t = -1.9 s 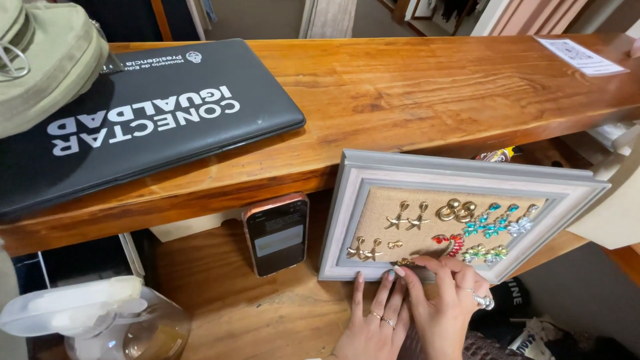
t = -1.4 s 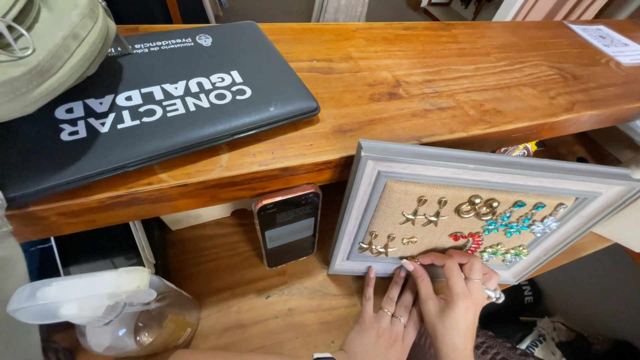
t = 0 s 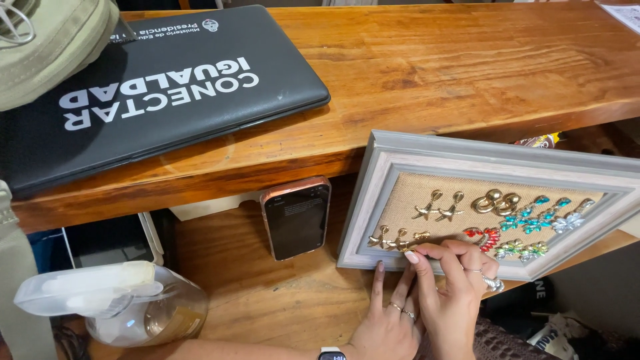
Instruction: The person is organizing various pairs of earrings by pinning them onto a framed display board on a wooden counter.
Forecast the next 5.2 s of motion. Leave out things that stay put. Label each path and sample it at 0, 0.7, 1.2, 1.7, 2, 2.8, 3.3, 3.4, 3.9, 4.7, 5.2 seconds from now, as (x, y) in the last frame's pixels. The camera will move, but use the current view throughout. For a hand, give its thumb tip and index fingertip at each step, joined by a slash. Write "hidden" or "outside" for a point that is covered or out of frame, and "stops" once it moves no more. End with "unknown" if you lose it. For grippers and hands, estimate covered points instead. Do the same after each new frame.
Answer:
small gold earring: (414, 247) (421, 242) (420, 240) (444, 256) (440, 259) (423, 256) (415, 254) (415, 253) (414, 256) (414, 254) (413, 260)
right hand: (414, 254)/(418, 251) (423, 247)/(447, 252) (422, 242)/(434, 240) (453, 259)/(464, 255) (445, 262)/(454, 258) (420, 260)/(431, 262) (412, 262)/(417, 263) (413, 261)/(420, 258) (419, 262)/(416, 264) (411, 262)/(416, 261) (420, 264)/(420, 265)

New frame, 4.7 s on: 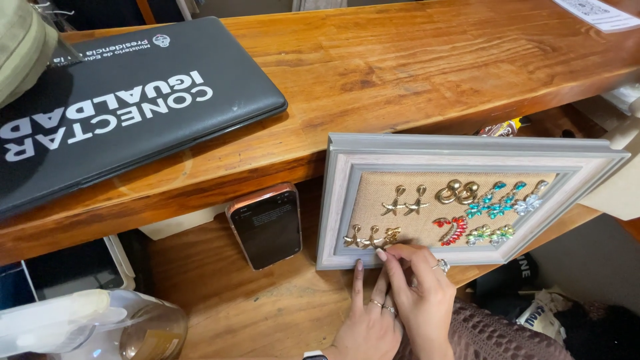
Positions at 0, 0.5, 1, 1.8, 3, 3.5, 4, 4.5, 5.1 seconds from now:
right hand: (384, 255)/(389, 254) (393, 257)/(393, 258) (397, 256)/(396, 259) (396, 256)/(406, 253) (402, 251)/(406, 251) (414, 252)/(414, 251) (392, 250)/(396, 247) (399, 250)/(412, 249) (399, 249)/(401, 241)

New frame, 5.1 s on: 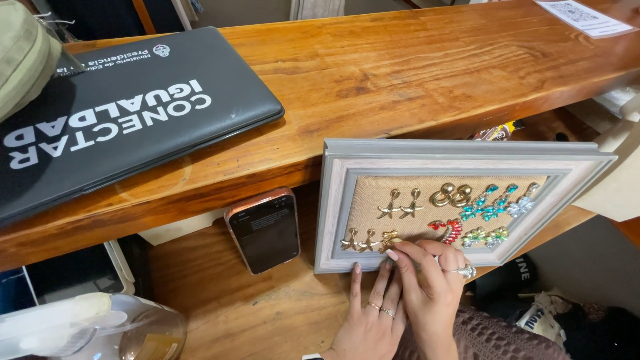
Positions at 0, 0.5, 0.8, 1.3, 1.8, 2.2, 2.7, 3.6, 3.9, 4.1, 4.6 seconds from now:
gold starfish earring: (389, 206) (389, 206) (389, 206) (389, 206) (389, 205) (383, 209) (357, 209) stops
gold starfish earring: (411, 205) (411, 205) (411, 205) (411, 205) hidden hidden hidden (400, 206) (389, 217) (386, 215) (382, 212)
right hand: (396, 252)/(398, 244) (414, 251)/(418, 246) (406, 256)/(403, 243) (409, 256)/(406, 244) (393, 203)/(403, 194) (389, 203)/(399, 203) (365, 198)/(372, 199) (399, 196)/(413, 201) (398, 212)/(403, 213) (395, 207)/(402, 209) (388, 205)/(392, 208)

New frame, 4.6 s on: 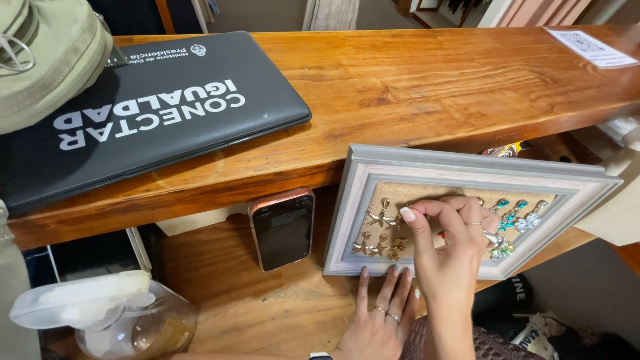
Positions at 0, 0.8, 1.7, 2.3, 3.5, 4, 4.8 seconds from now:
gold door-knocker hoop earring: (459, 203) (459, 203) (459, 203) (454, 205) (425, 215) stops
gold door-knocker hoop earring: (477, 205) (477, 205) (477, 205) hidden (470, 208) (446, 217) (444, 216)
left hand: (406, 321)/(417, 292) (415, 334)/(425, 296) (414, 333)/(424, 293) (407, 318)/(416, 293) stops
right hand: (408, 210)/(411, 215) (381, 202)/(389, 207) (397, 210)/(424, 211) (449, 201)/(466, 209) (460, 206)/(479, 215) (448, 222)/(457, 223) (461, 223)/(477, 221)

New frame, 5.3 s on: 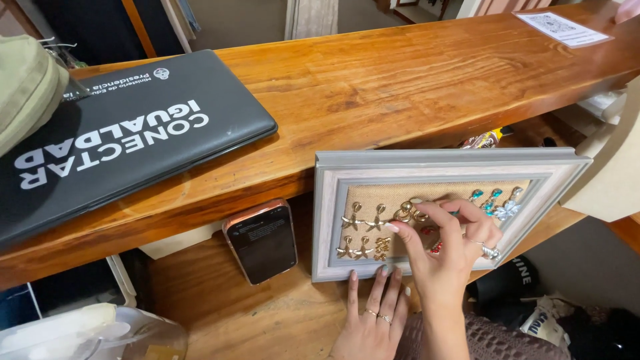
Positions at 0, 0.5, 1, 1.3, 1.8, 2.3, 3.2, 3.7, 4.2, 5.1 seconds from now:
small red gem earring: (427, 230) (427, 230) (427, 230) (429, 231) (403, 245) (405, 237) stops
curved red gem ear cuff: (437, 245) (437, 245) (437, 245) (437, 245) (440, 241) (443, 236) (418, 252) (415, 250) stops
right hand: (396, 222)/(417, 205) (412, 223)/(439, 209) (490, 239)/(498, 234) (429, 236)/(443, 231) (410, 246)/(411, 245) (431, 238)/(442, 235) (426, 251)/(429, 252) (424, 251)/(426, 251) (425, 245)/(427, 246) (414, 248)/(427, 241)

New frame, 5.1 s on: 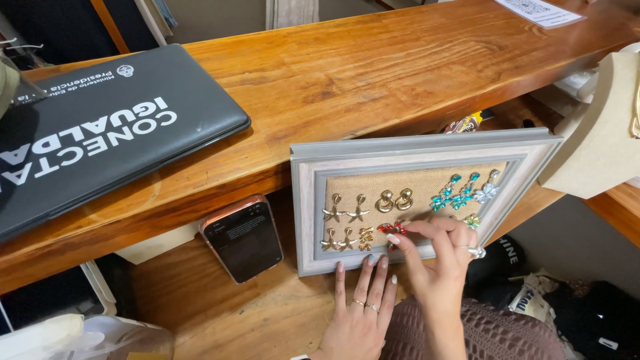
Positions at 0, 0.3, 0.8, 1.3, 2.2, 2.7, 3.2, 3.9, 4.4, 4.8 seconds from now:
left hand: (387, 311)/(394, 279) (386, 312)/(393, 276) (387, 313)/(394, 280) (387, 311)/(394, 279) (386, 312)/(395, 280) (388, 311)/(395, 279) (388, 310)/(395, 277) (387, 312)/(395, 278) (384, 339)/(395, 276) (380, 337)/(397, 277)
right hand: (395, 236)/(408, 228) (382, 233)/(393, 230) (390, 236)/(395, 235) (394, 236)/(396, 236) (425, 228)/(426, 227) (397, 250)/(412, 228) (397, 246)/(408, 230) (395, 240)/(410, 217) (492, 213)/(495, 201) (493, 226)/(495, 209)

